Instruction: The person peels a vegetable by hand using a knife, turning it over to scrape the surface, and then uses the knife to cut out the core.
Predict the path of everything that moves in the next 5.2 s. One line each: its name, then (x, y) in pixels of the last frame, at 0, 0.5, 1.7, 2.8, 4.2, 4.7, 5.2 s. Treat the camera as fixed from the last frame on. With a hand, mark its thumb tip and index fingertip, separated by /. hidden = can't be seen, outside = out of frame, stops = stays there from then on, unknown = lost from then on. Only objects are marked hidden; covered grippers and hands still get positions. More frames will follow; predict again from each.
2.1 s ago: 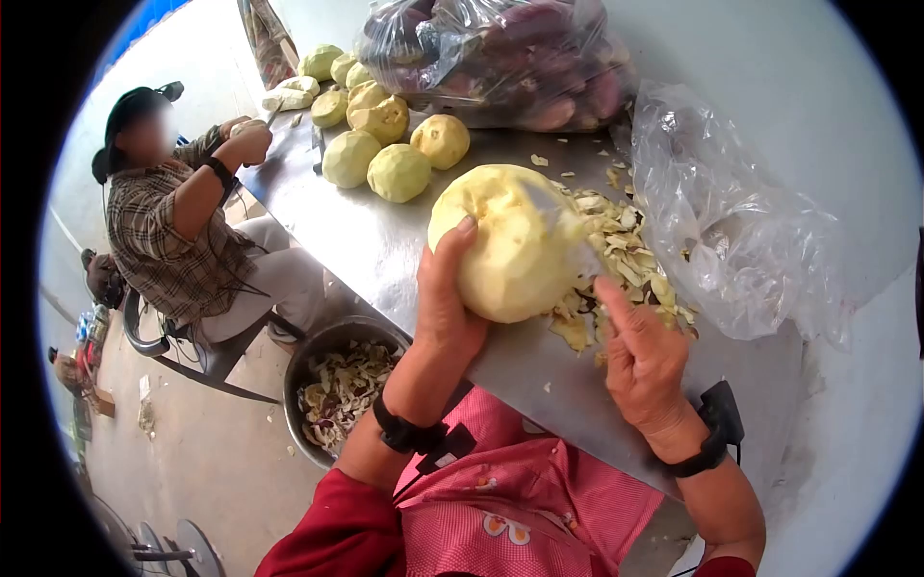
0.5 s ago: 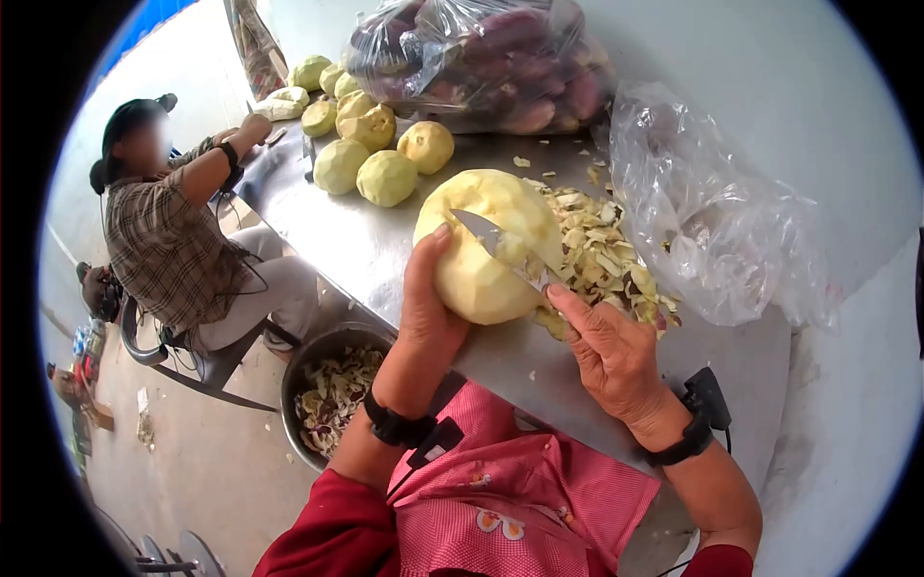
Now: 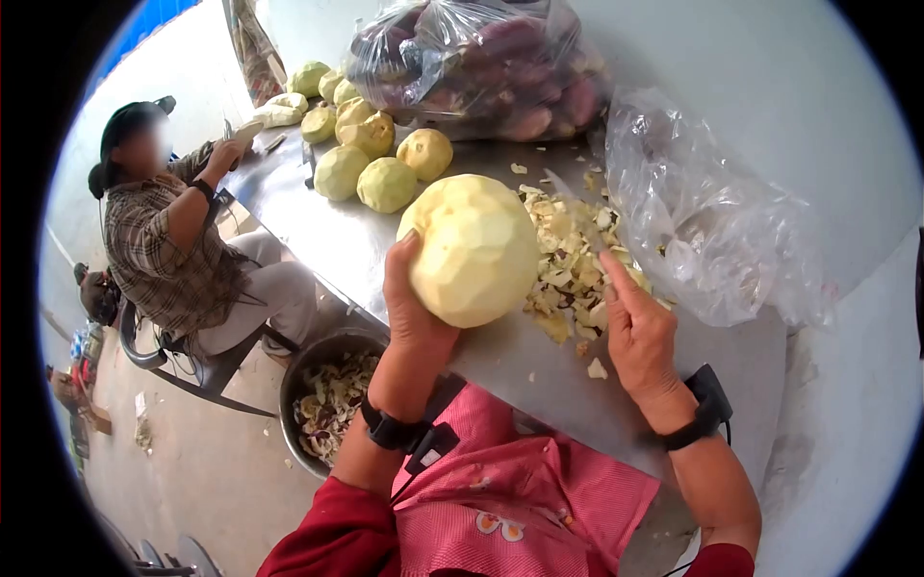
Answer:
large peeled pale yellow vegetable: (468, 250) (492, 256) (499, 262) (480, 261) (500, 249) (495, 255) (518, 247)
kitchen knife: (586, 226) (526, 277) (542, 267) (584, 235) (523, 276) (571, 246) (520, 294)
left hand: (412, 224)/(458, 204) (459, 249)/(457, 218) (491, 266)/(456, 218) (503, 277)/(426, 215) (530, 297)/(443, 207) (529, 304)/(435, 217) (553, 304)/(458, 210)
right hand: (609, 288)/(606, 246) (563, 333)/(552, 293) (573, 325)/(561, 288) (602, 293)/(603, 256) (565, 333)/(553, 294) (599, 296)/(603, 256) (565, 344)/(553, 307)

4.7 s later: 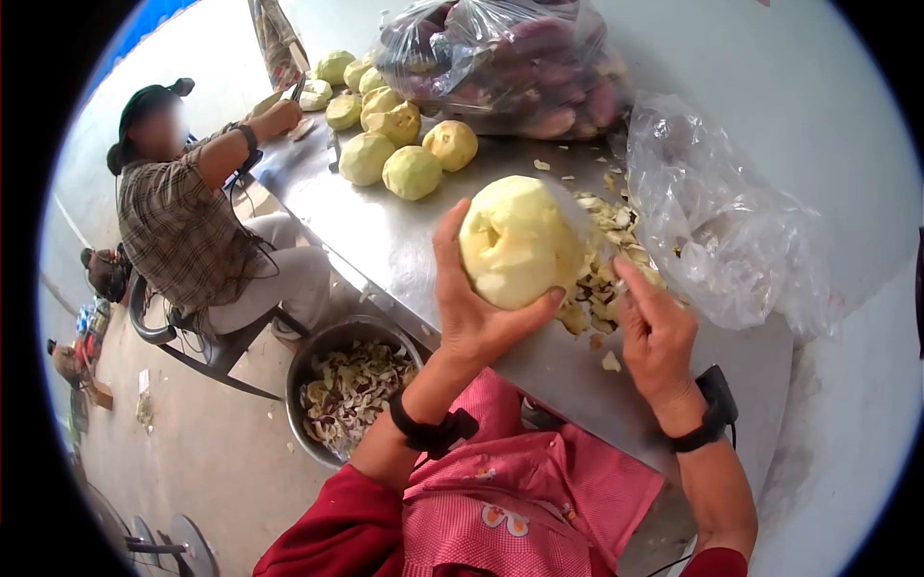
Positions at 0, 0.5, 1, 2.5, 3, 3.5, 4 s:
large peeled pale yellow vegetable: (521, 242) (544, 236) (522, 243) (543, 239) (530, 230) (524, 234) (539, 238)
kitchen knife: (595, 238) (544, 281) (599, 229) (593, 253) (533, 289) (609, 231) (559, 259)
left hand: (551, 292)/(465, 202) (574, 294)/(488, 197) (552, 290)/(467, 202) (561, 282)/(492, 186) (565, 280)/(473, 190) (558, 273)/(475, 188) (560, 287)/(484, 192)
right hand: (618, 289)/(625, 248) (584, 332)/(576, 294) (631, 283)/(629, 245) (631, 289)/(605, 268) (586, 332)/(575, 293) (633, 288)/(625, 247) (603, 317)/(594, 276)

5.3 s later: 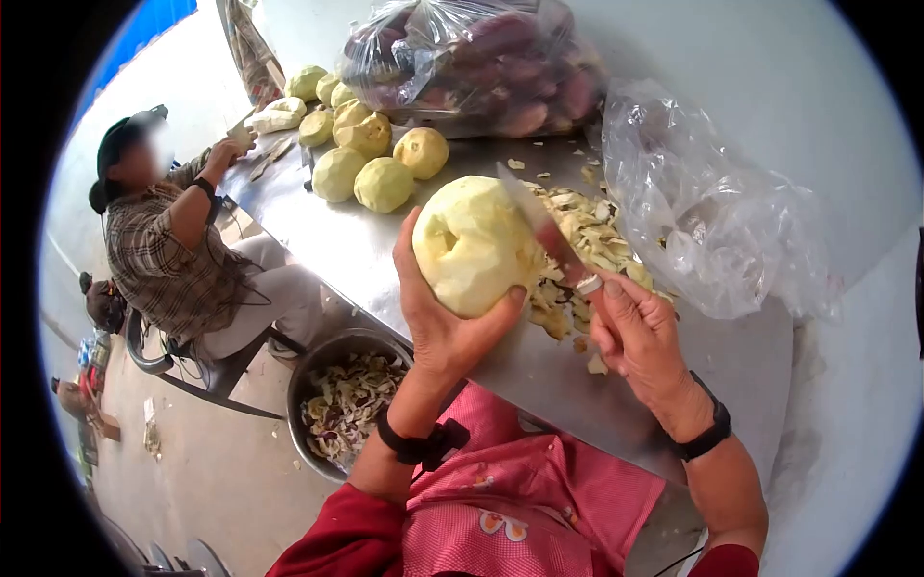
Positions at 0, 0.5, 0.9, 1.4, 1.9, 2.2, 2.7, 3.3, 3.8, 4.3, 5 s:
large peeled pale yellow vegetable: (476, 245) (473, 246) (457, 250) (460, 256) (460, 254) (463, 258) (465, 258) stops
kitchen knife: (557, 245) (592, 235) (537, 273) (541, 270) (566, 297) (558, 294) (557, 284) (610, 252) (575, 280) (576, 311) (548, 320)
left hand: (514, 285)/(420, 203) (505, 282)/(414, 208) (461, 257)/(407, 220) (447, 260)/(418, 221) (443, 255)/(423, 220) (448, 257)/(427, 219) (457, 256)/(429, 218) (458, 259)/(427, 221) (461, 268)/(434, 218) (465, 274)/(436, 215) (454, 254)/(432, 216)
right hand: (603, 280)/(572, 272) (626, 266)/(602, 253) (572, 316)/(558, 292) (579, 309)/(563, 286) (615, 341)/(603, 305) (617, 341)/(597, 305) (607, 328)/(579, 297) (646, 301)/(626, 283) (618, 320)/(607, 292) (617, 345)/(602, 315) (597, 370)/(580, 335)

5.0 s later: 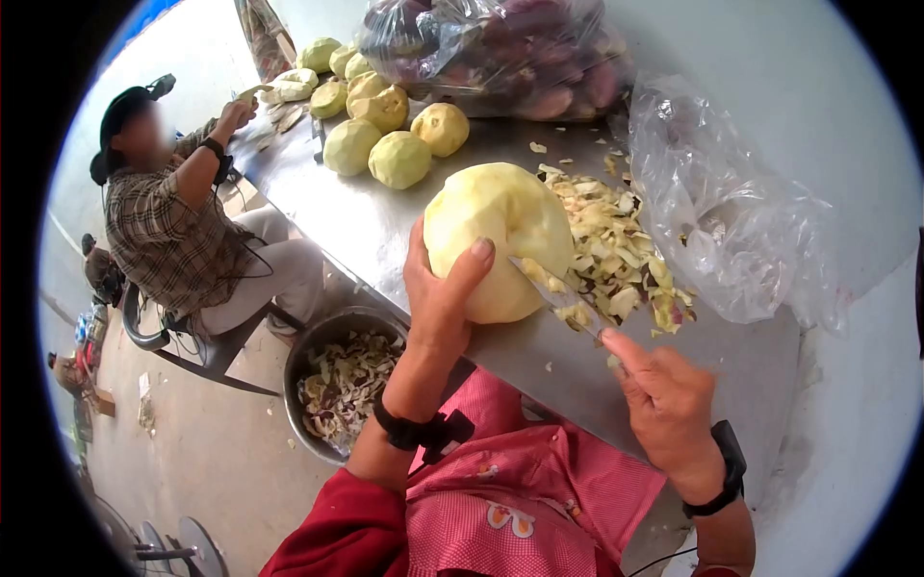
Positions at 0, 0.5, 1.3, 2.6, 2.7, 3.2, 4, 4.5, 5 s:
large peeled pale yellow vegetable: (498, 242) (495, 243) (495, 245) hidden hidden (501, 246) (514, 239) stops
kitchen knife: (575, 313) (574, 297) (567, 316) (580, 318) (574, 316) (608, 313) (636, 255) (588, 307) (598, 289)
right hand: (620, 366)/(609, 331) (610, 349)/(597, 323) (618, 364)/(588, 344) (633, 357)/(605, 340) (627, 360)/(597, 345) (647, 342)/(628, 325) (667, 304)/(664, 273) (636, 357)/(627, 325) (660, 347)/(637, 315)

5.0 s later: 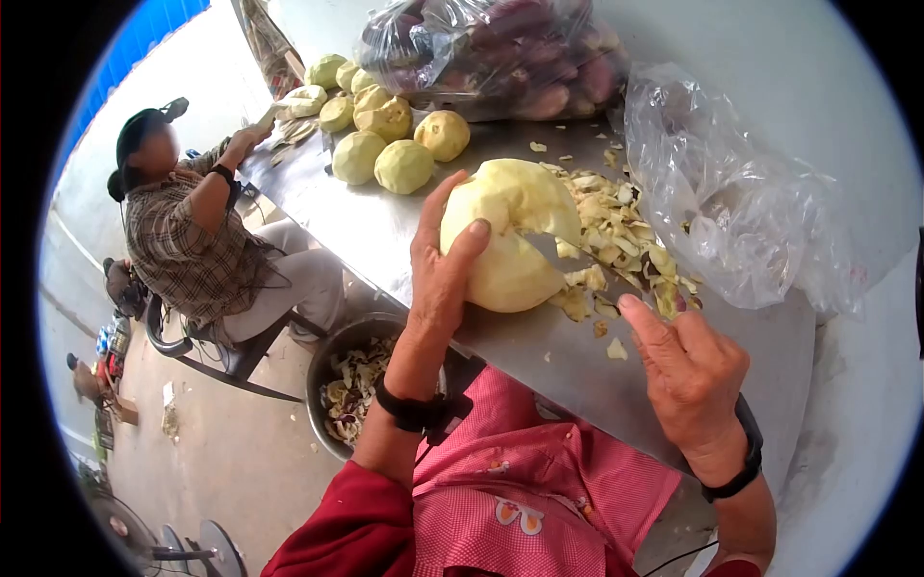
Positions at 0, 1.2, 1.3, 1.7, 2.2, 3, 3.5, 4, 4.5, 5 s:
kitchen knife: (588, 276) (595, 267) (594, 263) (596, 257) (604, 272) (646, 259) (642, 272) (636, 265) (615, 298) (601, 299)
left hand: (480, 219)/(465, 172) (485, 219)/(468, 174) (482, 217)/(466, 177) (489, 222)/(463, 176) (495, 236)/(460, 173) (499, 242)/(469, 172) (491, 229)/(471, 171) (498, 237)/(478, 172) (503, 240)/(472, 172) (515, 244)/(462, 180)
right hand: (657, 332)/(625, 298) (649, 324)/(621, 289) (647, 317)/(619, 284) (658, 312)/(624, 278) (675, 343)/(649, 289) (704, 297)/(690, 258) (691, 310)/(680, 273) (693, 296)/(681, 253) (649, 337)/(633, 311) (644, 337)/(621, 308)

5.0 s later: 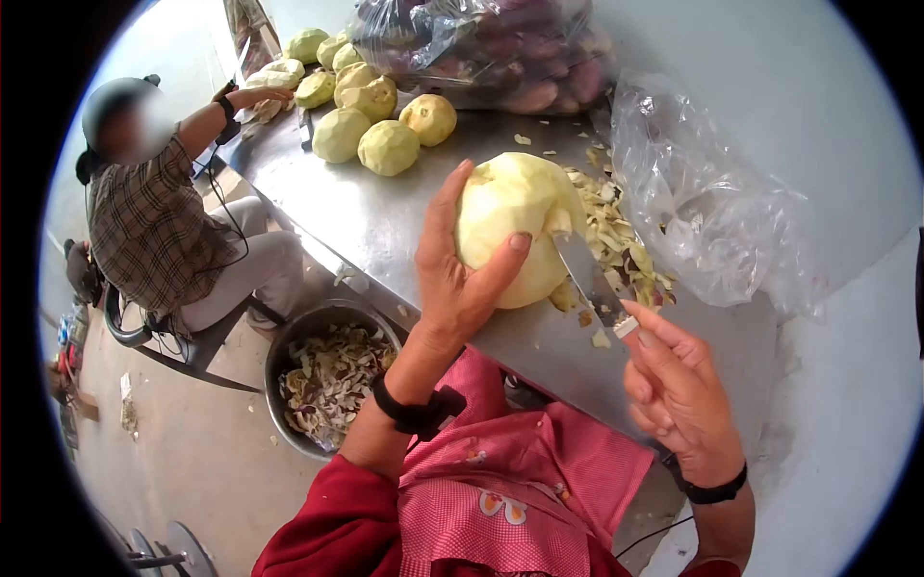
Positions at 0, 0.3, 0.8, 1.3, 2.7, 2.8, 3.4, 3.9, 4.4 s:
large peeled pale yellow vegetable: (520, 229) (511, 227) (505, 224) (500, 226) (488, 223) (489, 224) (499, 228) (506, 215) (490, 211)
kitchen knife: (599, 291) (584, 283) (608, 272) (562, 290) (546, 295) (554, 295) (558, 312) (582, 292) (604, 281)
left hand: (522, 234)/(469, 166) (505, 218)/(457, 165) (492, 209)/(452, 167) (479, 204)/(446, 169) (489, 215)/(435, 176) (491, 219)/(436, 177) (526, 256)/(445, 177) (537, 255)/(455, 167) (498, 219)/(439, 158)
right hand: (642, 327)/(615, 300) (636, 320)/(602, 298) (648, 338)/(636, 300) (601, 358)/(581, 309) (574, 351)/(561, 284) (577, 357)/(566, 288) (583, 374)/(571, 314) (596, 346)/(585, 288) (630, 332)/(606, 290)

